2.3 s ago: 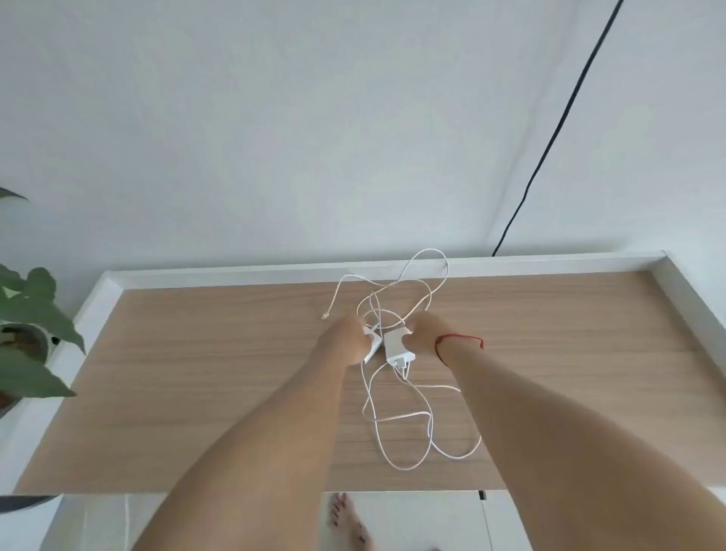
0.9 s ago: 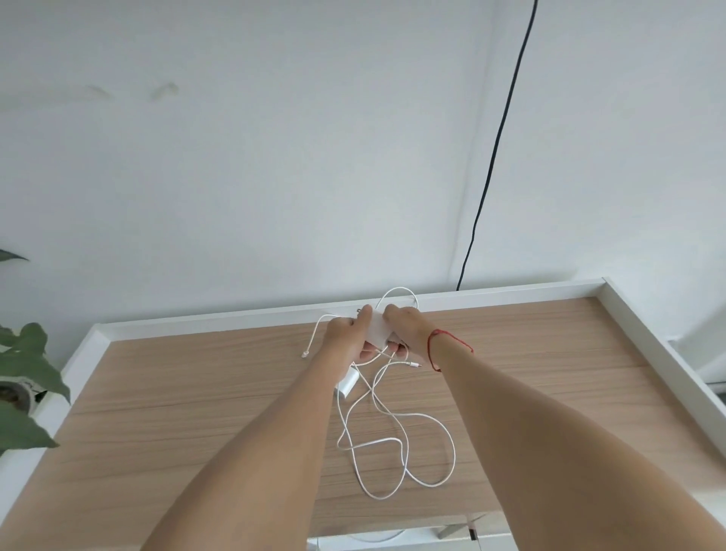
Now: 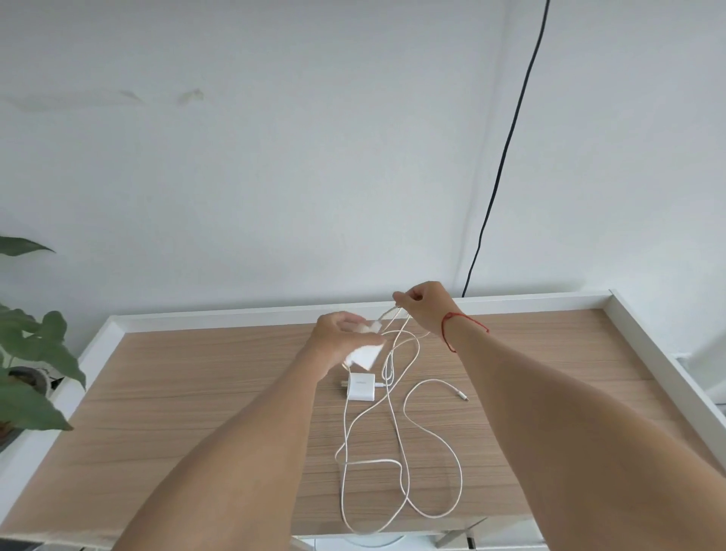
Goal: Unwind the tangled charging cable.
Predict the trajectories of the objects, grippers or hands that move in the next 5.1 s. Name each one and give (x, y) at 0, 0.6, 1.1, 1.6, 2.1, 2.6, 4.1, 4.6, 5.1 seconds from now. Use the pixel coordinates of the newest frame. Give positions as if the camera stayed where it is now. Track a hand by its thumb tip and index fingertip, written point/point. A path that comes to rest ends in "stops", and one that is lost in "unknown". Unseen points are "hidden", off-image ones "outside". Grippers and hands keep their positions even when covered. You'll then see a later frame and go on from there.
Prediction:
larger white charger with cable: (364, 351) (352, 362) (325, 350) (338, 348) (303, 327) (364, 305) (332, 298) (205, 390) (203, 389)
left hand: (381, 340)/(367, 325) (359, 295)/(355, 322) (320, 280)/(321, 310) (356, 281)/(361, 304) (282, 270)/(289, 281) (351, 238)/(364, 251) (327, 284)/(314, 310) (256, 336)/(241, 355) (238, 385)/(227, 381)
right hand: (396, 296)/(402, 313) (381, 287)/(386, 312) (397, 276)/(420, 289) (377, 284)/(364, 298) (413, 285)/(436, 307) (378, 249)/(374, 268) (399, 315)/(397, 327) (308, 333)/(316, 343) (280, 381)/(276, 391)

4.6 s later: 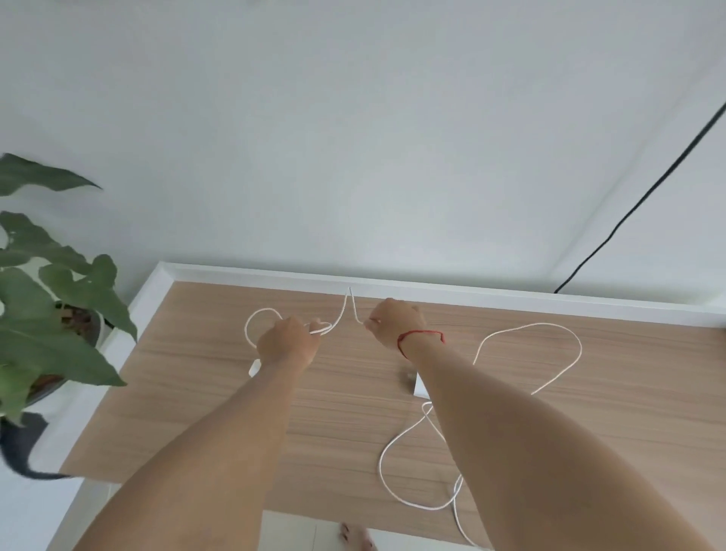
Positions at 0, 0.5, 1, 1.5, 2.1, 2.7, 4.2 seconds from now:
larger white charger with cable: (256, 367) (251, 359) (248, 356) (248, 356) (248, 356) (262, 346) (295, 367)
smaller white charger with cable: (422, 386) (422, 386) (422, 386) (434, 387) (449, 318) stops
left hand: (314, 315)/(295, 332) (289, 361)/(277, 353) (323, 339)/(301, 335) (441, 422)/(433, 370) (462, 335)/(439, 305) (259, 344)/(253, 340) (284, 392)/(267, 339)
right hand: (372, 318)/(382, 333) (333, 362)/(329, 373) (403, 347)/(389, 346) (470, 440)/(479, 411) (497, 340)/(494, 332) (333, 336)/(332, 329) (345, 367)/(347, 363)

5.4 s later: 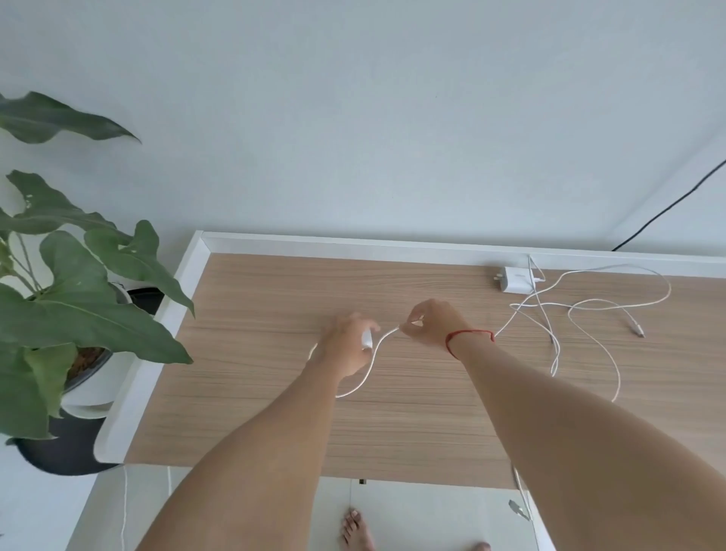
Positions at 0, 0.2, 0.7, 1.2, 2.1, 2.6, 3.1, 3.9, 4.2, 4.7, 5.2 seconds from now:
larger white charger with cable: (366, 339) (346, 343) (308, 424) (287, 385) (205, 397) (213, 400) (234, 407) (256, 411) (351, 390) (376, 389) (356, 392)
left hand: (370, 346)/(379, 327) (353, 343)/(341, 333) (253, 382)/(247, 350) (211, 367)/(169, 373) (412, 352)/(411, 357) (447, 368)/(429, 378) (560, 358)/(560, 389) (643, 382)/(626, 412) (663, 384)/(655, 406) (666, 420)/(663, 426) (675, 423)/(670, 435)
right hand: (404, 323)/(407, 325) (402, 331)/(406, 331) (353, 340)/(357, 342) (358, 344)/(361, 350) (470, 360)/(474, 378) (558, 371)/(567, 392) (584, 364)/(593, 386) (644, 367)/(694, 390) (697, 379)/(711, 404) outside outside

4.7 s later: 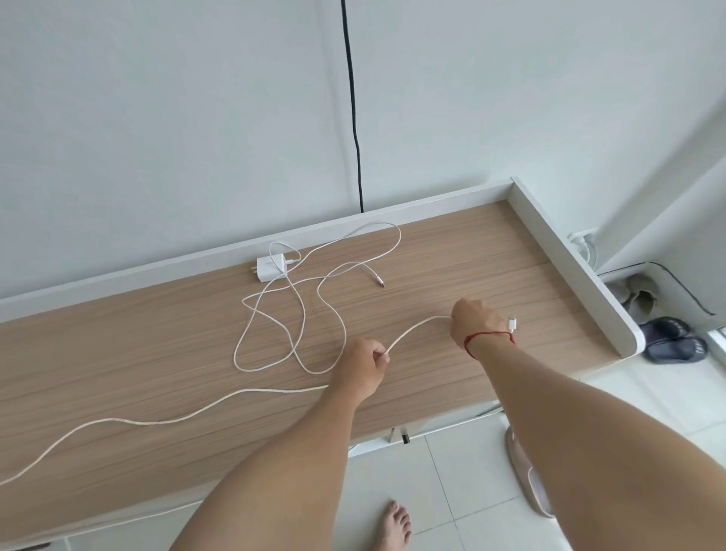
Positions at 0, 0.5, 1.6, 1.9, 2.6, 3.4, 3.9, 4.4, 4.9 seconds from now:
larger white charger with cable: (113, 420) (120, 426) outside stops
smaller white charger with cable: (271, 267) (271, 267) (271, 267) (271, 267) (271, 267) (227, 290) (114, 317) (13, 340) outside
left hand: (386, 357)/(388, 362) (391, 357)/(389, 370) (404, 337)/(388, 355) (357, 312)/(344, 335) (229, 278)/(239, 282) (227, 299)/(214, 285) (121, 323)/(106, 319) outside/(12, 345) outside/(0, 320)
right hand: (467, 322)/(462, 320) (480, 330)/(478, 322) (450, 299)/(449, 299) (388, 272)/(391, 271) (280, 264)/(279, 255) (271, 266)/(279, 266) (137, 303)/(150, 314) (94, 301)/(103, 305) (73, 308)/(68, 315)

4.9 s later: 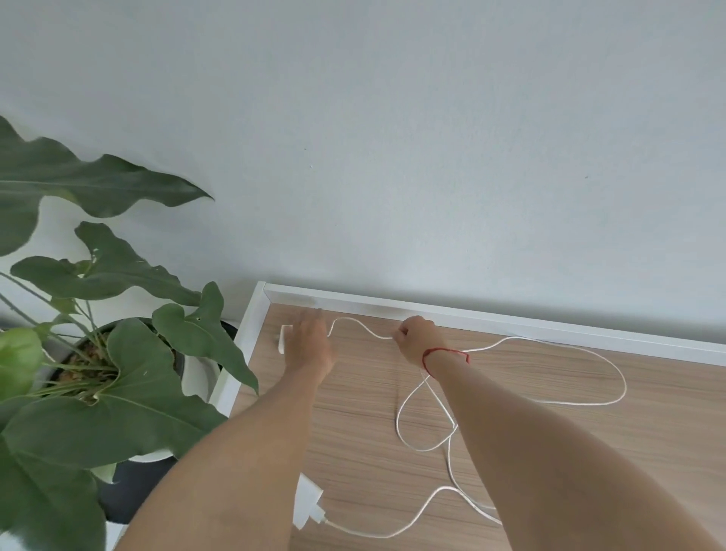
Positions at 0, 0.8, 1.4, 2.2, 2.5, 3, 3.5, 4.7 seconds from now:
smaller white charger with cable: (285, 339) (297, 341) (328, 342) (354, 349) (344, 346) (357, 349) (381, 355) (359, 352)
left hand: (318, 335)/(322, 313) (394, 341)/(402, 321) (465, 329)/(452, 341) (551, 326)/(534, 339) (482, 323)/(470, 330) (607, 315)/(589, 296) (645, 314)/(623, 317) (582, 298)/(564, 299)
right hand: (398, 332)/(404, 344) (482, 340)/(490, 356) (526, 342)/(540, 358) (597, 339)/(613, 355) (652, 339)/(647, 344) (613, 316)/(614, 335) (653, 322)/(643, 332) outside

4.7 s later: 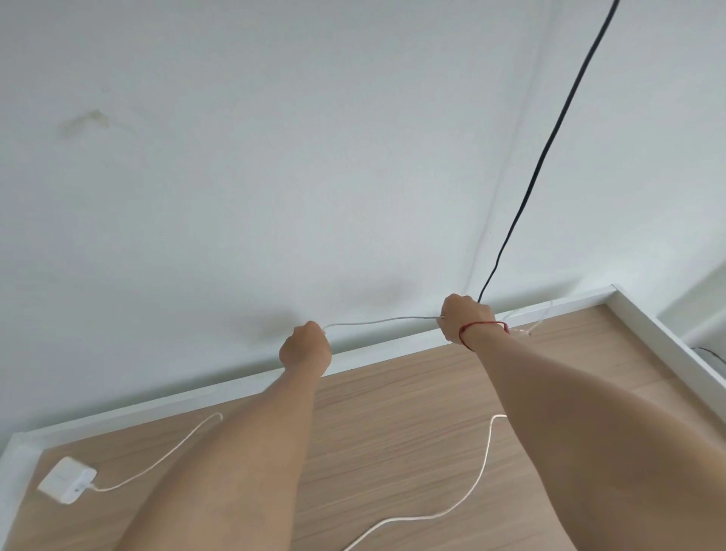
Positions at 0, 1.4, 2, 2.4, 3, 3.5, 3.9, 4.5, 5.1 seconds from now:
smaller white charger with cable: (67, 479) (178, 456) (173, 465) (148, 472) (139, 476) (148, 474) (147, 472) (134, 469) (133, 471)
left hand: (314, 335)/(310, 339) (414, 340)/(402, 331) (456, 307)/(450, 322) (439, 310)/(430, 326) (444, 316)/(453, 327) (416, 321)/(422, 335) (426, 318)/(428, 334) (426, 320)/(430, 332) (390, 340)/(385, 345)
right hand: (450, 316)/(448, 321) (488, 304)/(479, 311) (473, 290)/(471, 313) (476, 303)/(470, 316) (475, 318)/(476, 314) (475, 298)/(479, 312) (483, 303)/(482, 301) (442, 288)/(443, 315) (496, 278)/(500, 292)

